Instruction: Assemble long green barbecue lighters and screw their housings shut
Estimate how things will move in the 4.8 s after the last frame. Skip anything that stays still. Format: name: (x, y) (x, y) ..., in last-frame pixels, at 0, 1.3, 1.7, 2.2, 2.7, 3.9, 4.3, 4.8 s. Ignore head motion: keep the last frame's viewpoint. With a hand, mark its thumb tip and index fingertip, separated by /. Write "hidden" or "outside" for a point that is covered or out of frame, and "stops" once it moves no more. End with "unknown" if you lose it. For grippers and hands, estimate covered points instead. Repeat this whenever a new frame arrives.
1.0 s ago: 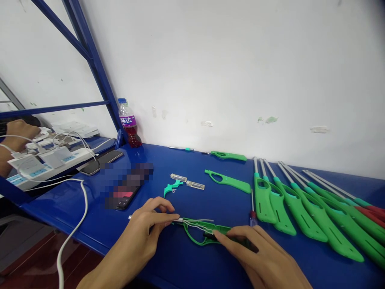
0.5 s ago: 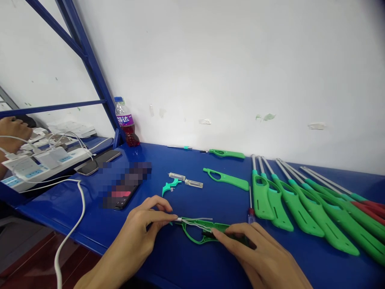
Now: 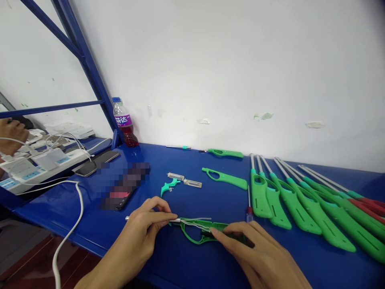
teal plastic trigger: (165, 188) (165, 188) (165, 188) (165, 188) (165, 188) (158, 186) (184, 212) (199, 230)
open green lighter housing with metal barrel and wires: (200, 229) (200, 230) (201, 230) (201, 231) (201, 230) (210, 230) (207, 229) (208, 233)
left hand: (165, 214)/(181, 222) (165, 214)/(179, 225) (165, 215)/(182, 222) (168, 215)/(182, 222) (168, 215)/(185, 223) (155, 187)/(155, 184) (177, 207)/(183, 210) (187, 220)/(203, 223)
right hand: (233, 248)/(210, 231) (240, 249)/(209, 231) (239, 248)/(209, 230) (239, 246)/(209, 230) (237, 247)/(210, 232) (238, 234)/(224, 241) (248, 243)/(222, 235) (248, 244)/(222, 234)

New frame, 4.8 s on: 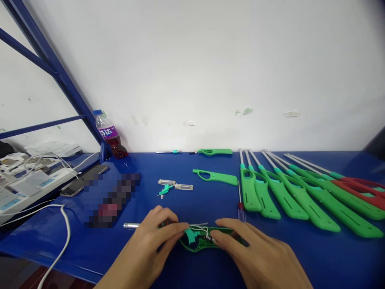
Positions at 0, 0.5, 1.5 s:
teal plastic trigger: (191, 235) (196, 236) (200, 240)
left hand: (179, 226)/(195, 227) (183, 228)/(195, 232) (187, 231)/(195, 238)
right hand: (241, 241)/(215, 235) (242, 244)/(214, 236) (232, 243)/(213, 244)

